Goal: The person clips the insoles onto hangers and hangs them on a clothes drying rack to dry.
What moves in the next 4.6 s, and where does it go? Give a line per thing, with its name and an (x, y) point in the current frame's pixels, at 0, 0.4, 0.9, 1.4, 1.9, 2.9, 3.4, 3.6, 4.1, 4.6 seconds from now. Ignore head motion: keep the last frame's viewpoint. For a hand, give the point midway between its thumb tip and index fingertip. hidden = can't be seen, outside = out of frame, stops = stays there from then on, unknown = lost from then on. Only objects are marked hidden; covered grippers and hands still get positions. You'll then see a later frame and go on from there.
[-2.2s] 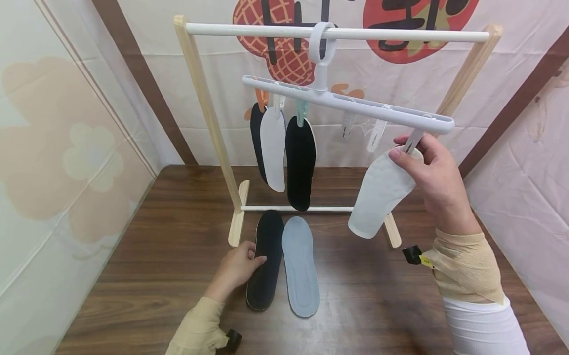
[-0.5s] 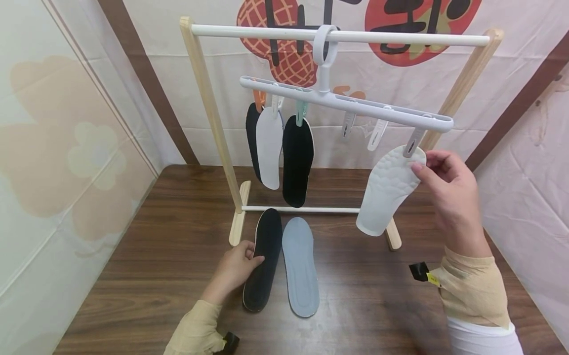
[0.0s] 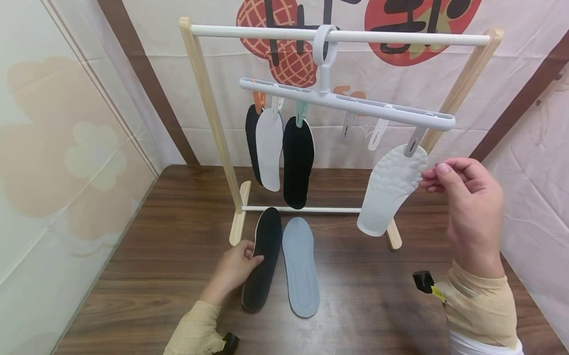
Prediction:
black insole: (264, 260) (264, 260) (265, 260) (268, 261) (270, 261) (277, 259) (277, 259) (277, 258) (279, 258) (282, 258)
left hand: (246, 253) (246, 253) (247, 255) (250, 255) (252, 256) (257, 255) (257, 256) (257, 256) (258, 255) (262, 256)
right hand: (426, 167) (410, 169) (392, 166) (383, 163) (377, 158) (370, 145) (366, 134) (364, 131) (361, 124) (357, 120)

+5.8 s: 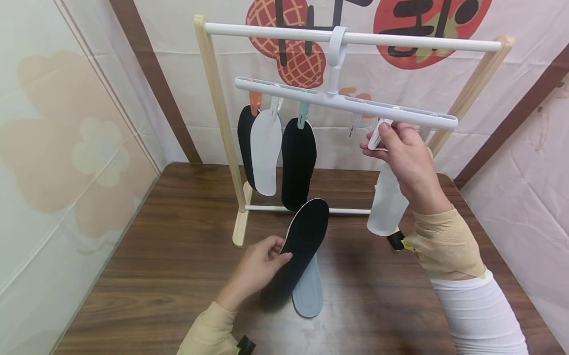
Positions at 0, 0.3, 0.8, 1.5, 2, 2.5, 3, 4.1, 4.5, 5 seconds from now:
black insole: (298, 251) (302, 250) (308, 246) (315, 240) (320, 237) (325, 233) (331, 229) (340, 221) (343, 218) (347, 215)
left hand: (276, 251) (280, 249) (286, 245) (293, 240) (298, 236) (303, 234) (306, 230) (317, 222) (320, 220) (323, 218)

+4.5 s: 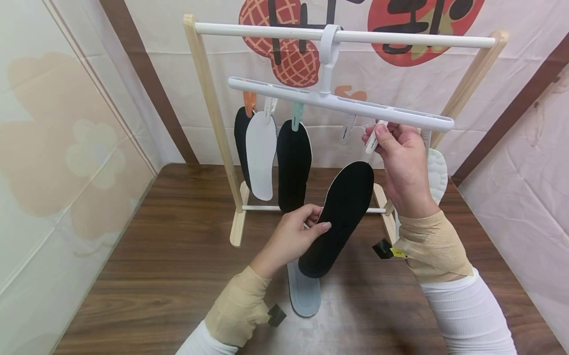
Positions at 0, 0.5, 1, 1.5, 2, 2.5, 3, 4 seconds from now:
black insole: (339, 218) (342, 215) (344, 213) (344, 213) (346, 211) (348, 207) stops
left hand: (316, 220) (318, 218) (319, 216) (319, 216) (321, 213) (323, 210) stops

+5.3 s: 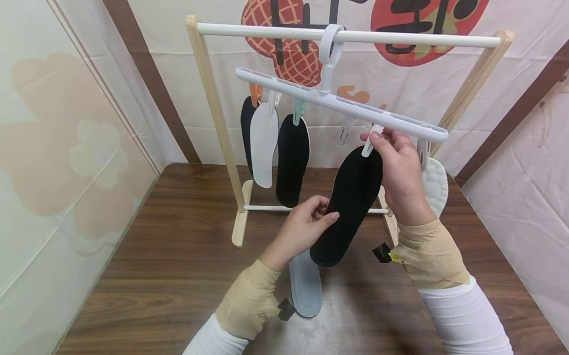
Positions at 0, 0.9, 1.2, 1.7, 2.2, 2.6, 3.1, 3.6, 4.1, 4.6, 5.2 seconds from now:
black insole: (349, 205) (345, 199) (346, 197) (348, 192) (351, 189) (351, 189) (352, 187) (353, 188) (357, 185) stops
light blue insole: (305, 278) (305, 278) (305, 278) (305, 278) (305, 278) (305, 278) (305, 278) (305, 278) (305, 278) (308, 267) (308, 265)
left hand: (324, 211) (310, 220) (306, 223) (302, 225) (288, 227) (281, 230) (277, 233) (276, 242) (278, 246) (281, 251) (280, 245)
right hand: (359, 129) (353, 136) (350, 139) (348, 148) (348, 156) (347, 160) (347, 169) (345, 178) (344, 186) (343, 189) (344, 198)

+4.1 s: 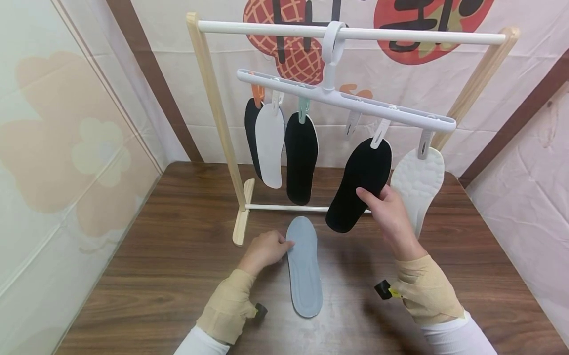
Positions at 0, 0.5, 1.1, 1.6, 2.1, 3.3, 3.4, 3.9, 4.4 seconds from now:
left hand: (279, 245) (282, 250) (281, 244) (283, 242) (284, 241) (281, 239) (281, 239) (283, 237) (284, 235)
right hand: (346, 185) (345, 188) (345, 197) (345, 205) (345, 214) (335, 230) (334, 229) (336, 221) (335, 214)

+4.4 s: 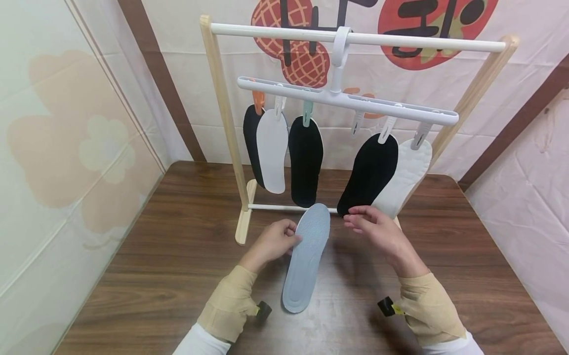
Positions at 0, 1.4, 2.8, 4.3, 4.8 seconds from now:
light blue insole: (307, 257) (314, 249) (321, 231) (325, 211) (326, 209)
left hand: (288, 234) (295, 227) (299, 211) (304, 192) (305, 189)
right hand: (338, 214) (336, 187) (340, 163) (343, 143) (345, 136)

